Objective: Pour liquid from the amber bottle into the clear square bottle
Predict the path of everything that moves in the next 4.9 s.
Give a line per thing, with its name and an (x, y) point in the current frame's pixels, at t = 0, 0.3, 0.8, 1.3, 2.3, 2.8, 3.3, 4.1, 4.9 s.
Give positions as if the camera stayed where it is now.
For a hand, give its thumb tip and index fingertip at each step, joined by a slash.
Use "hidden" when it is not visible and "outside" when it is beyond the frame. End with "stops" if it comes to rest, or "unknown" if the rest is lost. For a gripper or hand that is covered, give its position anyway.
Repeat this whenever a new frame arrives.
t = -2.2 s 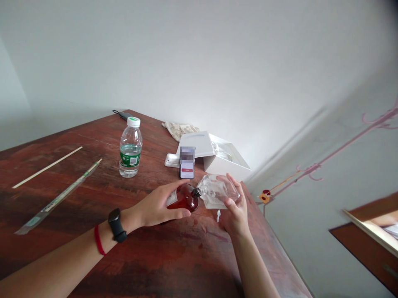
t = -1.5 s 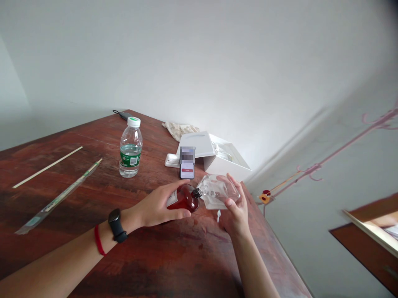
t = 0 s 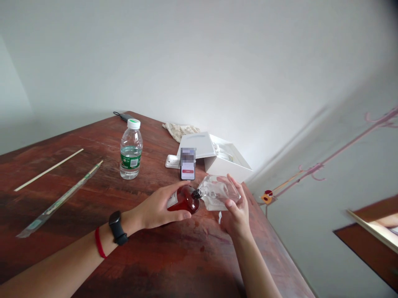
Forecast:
clear square bottle: (218, 193) (217, 190) (213, 185) (216, 188) (218, 187) (219, 188) stops
left hand: (191, 216)/(192, 184) (190, 214)/(190, 183) (187, 211)/(187, 181) (189, 216)/(188, 182) (189, 210)/(188, 177) stops
right hand: (226, 198)/(228, 178) (222, 195)/(225, 175) (218, 191)/(219, 171) (222, 198)/(224, 176) (223, 196)/(225, 175) (225, 196)/(225, 174) (221, 197)/(227, 172) stops

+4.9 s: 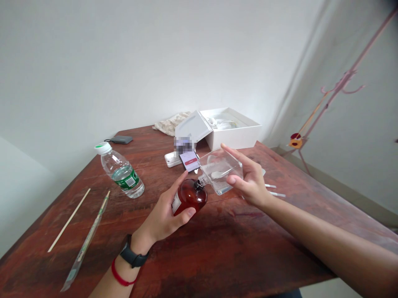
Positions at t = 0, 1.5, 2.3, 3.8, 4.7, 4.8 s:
left hand: (196, 208)/(188, 172) (195, 211)/(190, 174) (196, 212)/(192, 175) (198, 214)/(193, 176) stops
right hand: (223, 178)/(221, 145) (228, 178)/(226, 147) (229, 182)/(229, 153) (231, 185)/(229, 153) stops

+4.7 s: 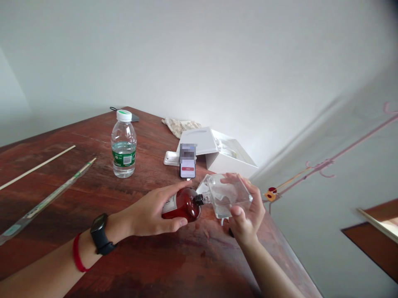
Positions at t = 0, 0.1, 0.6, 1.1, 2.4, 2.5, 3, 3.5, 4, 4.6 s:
clear square bottle: (228, 195) (228, 195) (229, 197) (228, 194) (224, 191) (222, 189) (221, 185) (219, 181) (216, 179) (215, 176)
left hand: (186, 223)/(193, 183) (186, 223)/(193, 184) (187, 227)/(194, 185) (188, 227)/(194, 186) (188, 235)/(195, 190) (188, 234)/(195, 188) (187, 232)/(194, 187) stops
right hand: (232, 207)/(239, 179) (232, 206)/(239, 180) (234, 209)/(240, 180) (234, 206)/(237, 178) (229, 197)/(232, 164) (226, 195)/(230, 163) (225, 193)/(228, 158) (221, 190)/(224, 152) (217, 187)/(220, 148) (212, 186)/(215, 148)

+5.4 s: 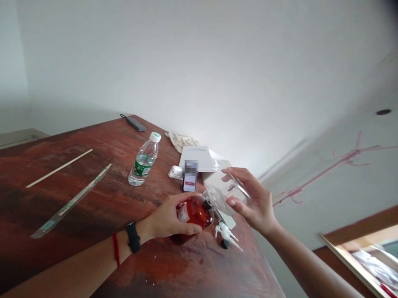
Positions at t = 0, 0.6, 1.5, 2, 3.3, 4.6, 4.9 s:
amber bottle: (193, 215) (194, 214) (192, 212) (190, 209) (170, 178) (178, 189) (182, 194)
clear square bottle: (227, 193) (226, 189) (228, 191) (219, 200) (179, 219) (172, 229) (172, 229)
left hand: (200, 235)/(203, 199) (200, 233)/(201, 197) (198, 228)/(201, 196) (196, 220)/(197, 193) (180, 178)/(168, 163) (186, 193)/(176, 172) (189, 199)/(182, 179)
right hand: (224, 199)/(225, 172) (222, 197)/(224, 169) (233, 192)/(232, 175) (229, 199)/(228, 182) (178, 241)/(182, 209) (184, 210)/(185, 201) (182, 212)/(187, 195)

